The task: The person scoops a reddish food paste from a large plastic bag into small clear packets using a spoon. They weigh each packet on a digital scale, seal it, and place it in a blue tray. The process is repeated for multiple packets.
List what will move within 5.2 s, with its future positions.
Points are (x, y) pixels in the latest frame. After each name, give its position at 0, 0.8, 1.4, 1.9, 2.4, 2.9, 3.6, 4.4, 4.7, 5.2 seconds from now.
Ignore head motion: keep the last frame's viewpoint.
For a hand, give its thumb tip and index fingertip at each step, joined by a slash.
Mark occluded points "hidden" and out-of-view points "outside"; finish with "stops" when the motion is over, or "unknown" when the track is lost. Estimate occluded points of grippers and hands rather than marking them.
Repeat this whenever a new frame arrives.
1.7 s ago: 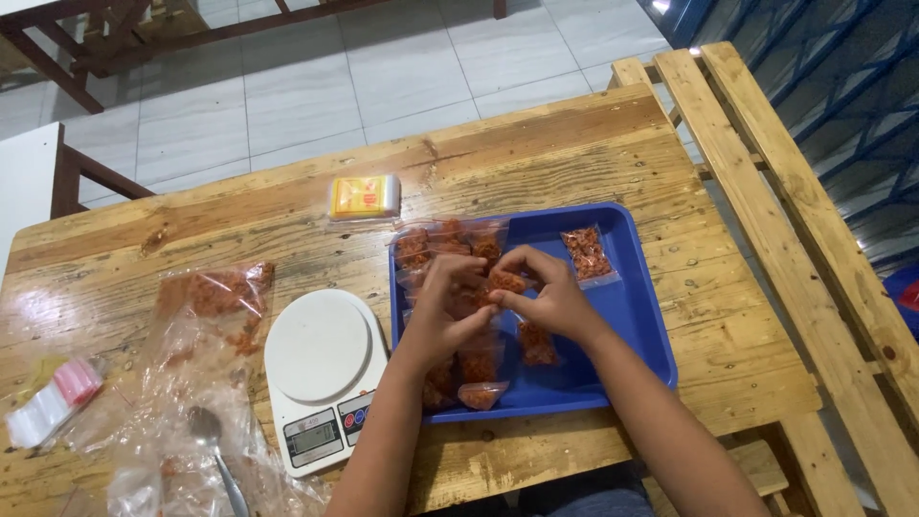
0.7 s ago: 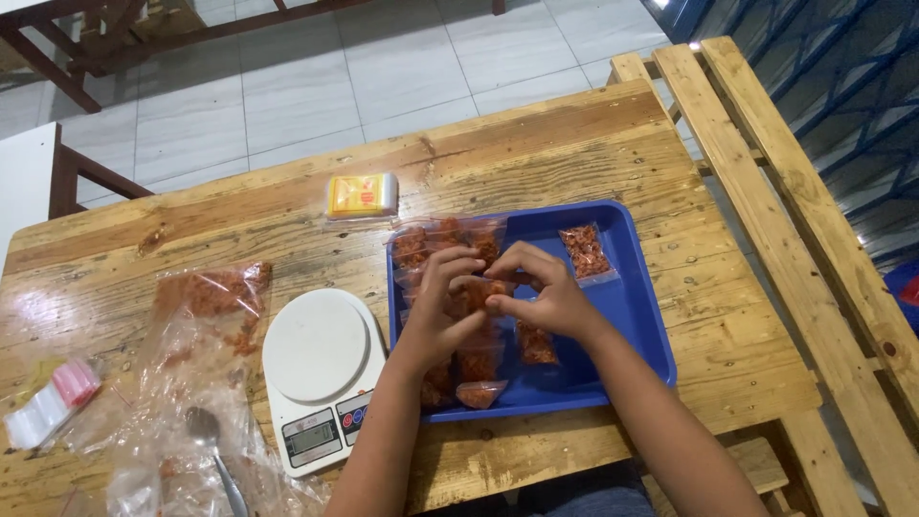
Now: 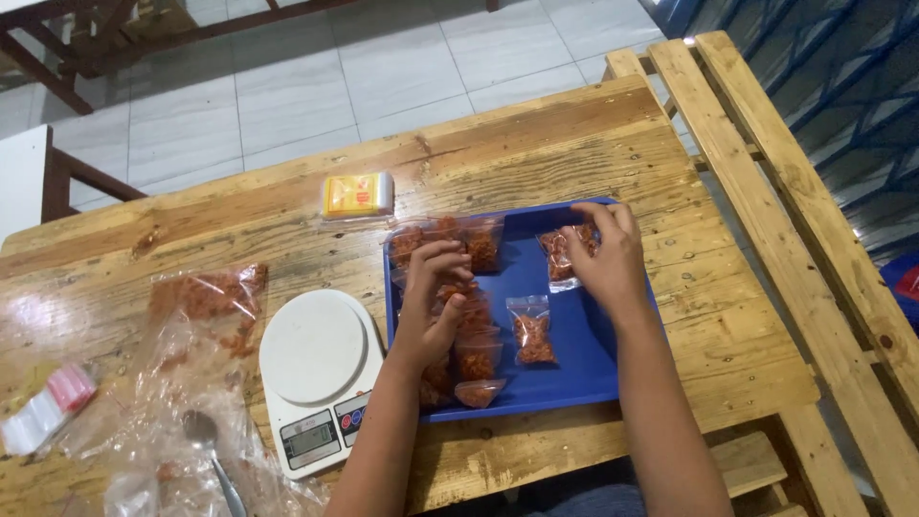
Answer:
small clear packet of red food: (533, 333) (526, 295) (459, 288) (459, 278) (483, 274) (495, 264) (477, 280) (571, 243) stops
left hand: (461, 292)/(470, 260) (481, 295)/(474, 263) (474, 292)/(434, 238) (477, 289)/(452, 239) (487, 294)/(470, 254) (473, 290)/(461, 249) (478, 289)/(478, 274) (453, 275)/(459, 269) (450, 273)/(460, 269) (462, 278)/(461, 265)
right hand: (566, 235)/(573, 209) (538, 271)/(536, 266) (483, 303)/(475, 264) (487, 296)/(479, 269) (498, 285)/(494, 252) (491, 289)/(492, 247) (488, 295)/(488, 268) (583, 236)/(594, 207) (498, 267)/(501, 234) (503, 266)/(504, 246)

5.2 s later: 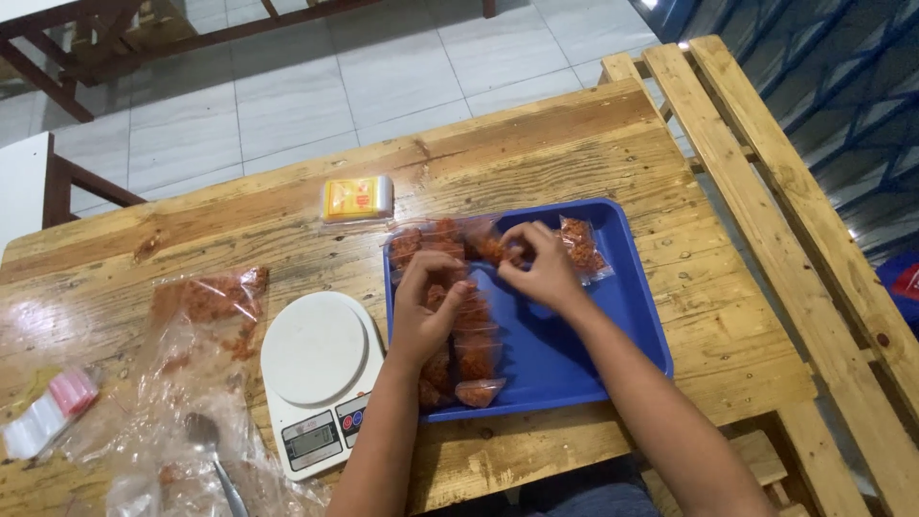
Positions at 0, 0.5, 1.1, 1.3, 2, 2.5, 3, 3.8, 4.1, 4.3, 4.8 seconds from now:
small clear packet of red food: (495, 250) (504, 273) (465, 283) (468, 283) (485, 286) (496, 277) (488, 276) (468, 267) (456, 271) (425, 297) (211, 498)
left hand: (463, 277)/(462, 264) (498, 305)/(479, 257) (482, 286)/(475, 271) (482, 291)/(467, 265) (461, 266)/(476, 248) (479, 288)/(479, 281) (469, 279)/(466, 276) (486, 279)/(458, 244) (487, 284)/(455, 238) (471, 295)/(435, 238) (324, 447)/(313, 388)
right hand: (503, 267)/(504, 247) (512, 287)/(521, 211) (488, 291)/(483, 268) (482, 304)/(476, 272) (495, 273)/(485, 256) (502, 268)/(494, 258) (500, 269)/(495, 267) (487, 275)/(495, 268) (468, 276)/(483, 279) (451, 292)/(458, 295) (315, 458)/(300, 459)

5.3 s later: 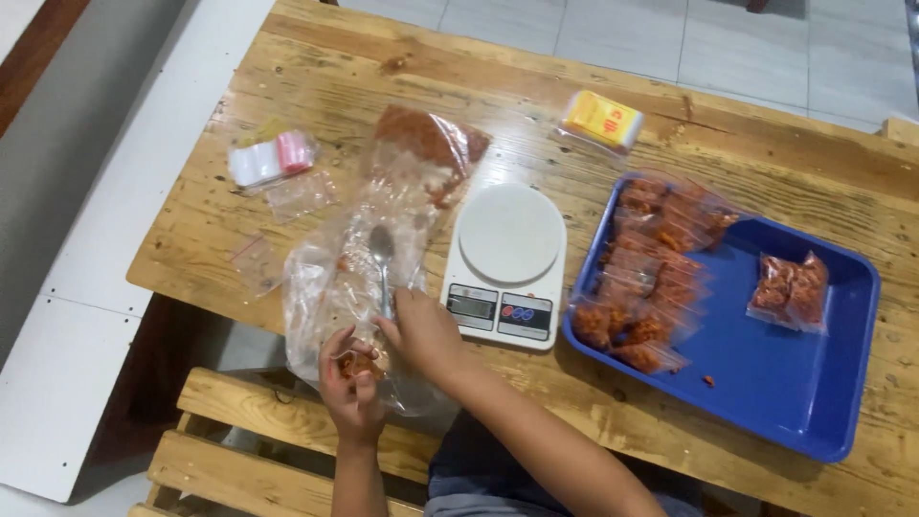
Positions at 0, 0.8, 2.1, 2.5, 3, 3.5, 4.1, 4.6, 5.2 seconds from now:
small clear packet of red food: (358, 363) (412, 363) (640, 354) (697, 371) (738, 362) (709, 349) (711, 349) (701, 346) (690, 341)
metal spoon: (385, 273) (433, 289) (712, 395) (771, 392) (818, 370) (804, 369) (748, 402) (795, 359) (844, 346)
left hand: (363, 370)/(353, 330) (410, 375)/(405, 326) (647, 375)/(640, 315) (712, 402)/(713, 339) (762, 388)/(765, 326) (733, 370)/(728, 318) (736, 371)/(735, 320) (724, 364)/(731, 314) (729, 366)/(709, 305)
right hand: (376, 320)/(396, 307) (469, 319)/(455, 296) (755, 416)/(735, 402) (835, 423)/(810, 396) (866, 412)/(866, 372) (860, 409)/(848, 380) (805, 427)/(784, 406) (863, 400)/(852, 363) outside

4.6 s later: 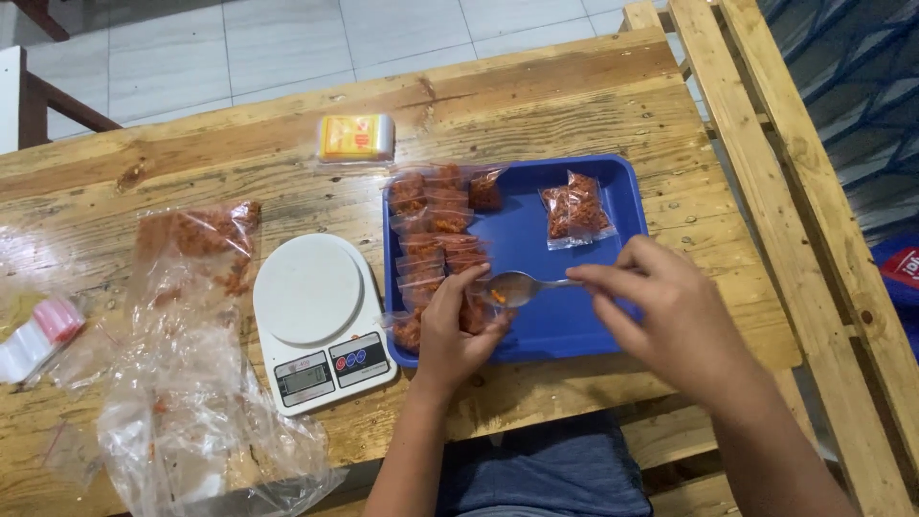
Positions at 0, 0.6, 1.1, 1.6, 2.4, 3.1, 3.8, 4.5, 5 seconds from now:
small clear packet of red food: (475, 312) (439, 323) (300, 311) (291, 307) (289, 307) (375, 313) (465, 245) (460, 249) (462, 255)
metal spoon: (543, 284) (559, 259) (445, 298) (306, 393) (208, 453) (210, 446) stops
left hand: (511, 312)/(488, 269) (484, 325)/(451, 278) (287, 298)/(283, 291) (209, 445)/(203, 425) (211, 469)/(205, 451) (345, 316)/(333, 296) (448, 222)/(447, 221) (442, 227)/(439, 230) (456, 233)/(451, 231)
right hand: (594, 296)/(571, 270) (619, 280)/(603, 252) (488, 315)/(470, 291) (369, 420)/(323, 394) (280, 341)/(278, 310) (363, 330)/(343, 294) (471, 220)/(466, 203) (466, 227)/(464, 204) (465, 233)/(464, 205)

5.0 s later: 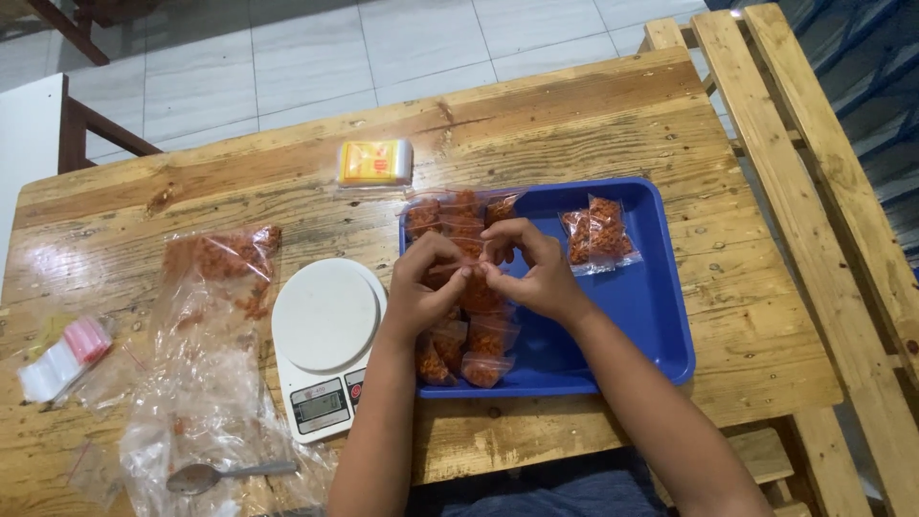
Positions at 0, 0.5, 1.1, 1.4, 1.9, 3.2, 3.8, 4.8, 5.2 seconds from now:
small clear packet of red food: (480, 287) (480, 284) (484, 278) (478, 281) (484, 250) (459, 259) (460, 268) (454, 257) (450, 262)
left hand: (474, 265)/(469, 263) (465, 261)/(461, 261) (459, 259)/(456, 260) (478, 269)/(469, 254) (470, 267)/(445, 225) (463, 275)/(457, 245) (470, 273)/(462, 253) (457, 265)/(439, 236) (466, 271)/(440, 243)
right hand: (482, 264)/(482, 237) (488, 253)/(502, 237) (499, 247)/(528, 216) (493, 256)/(510, 231) (489, 259)/(479, 236) (466, 264)/(466, 246) (475, 255)/(468, 258) (469, 265)/(466, 239) (467, 278)/(462, 238)

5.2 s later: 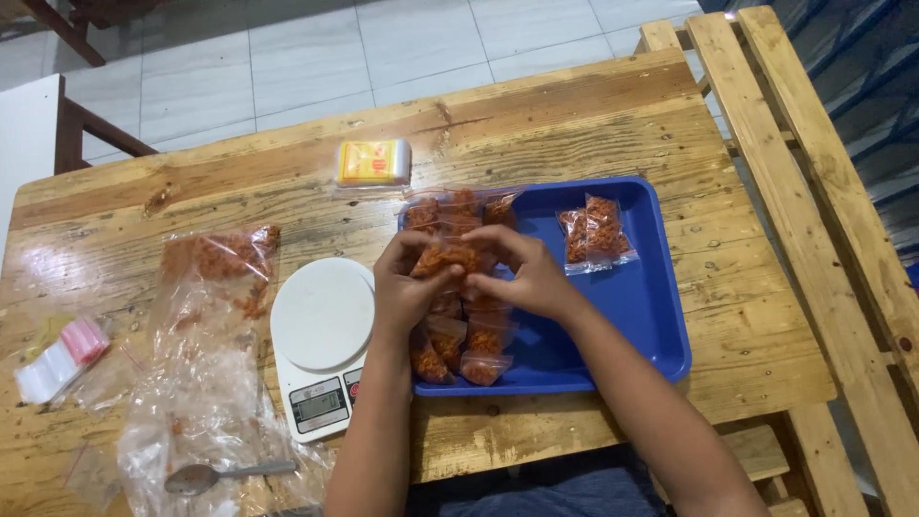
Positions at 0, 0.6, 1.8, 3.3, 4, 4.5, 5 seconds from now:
small clear packet of red food: (449, 260) (474, 251) (619, 193) (621, 201) stops
small clear packet of red food: (498, 210) (498, 210) (498, 210) (460, 260) (458, 267) (456, 272) (449, 268)
left hand: (465, 269)/(439, 242) (473, 273)/(456, 228) (428, 251)/(451, 243) (436, 247)/(441, 245) (441, 250)/(438, 250) (450, 256)/(448, 254) (426, 245)/(427, 247)
right hand: (466, 276)/(460, 237) (488, 246)/(499, 201) (600, 192)/(621, 167) (471, 240)/(471, 215) (463, 251)/(461, 217) (458, 256)/(448, 233) (465, 250)/(462, 223)

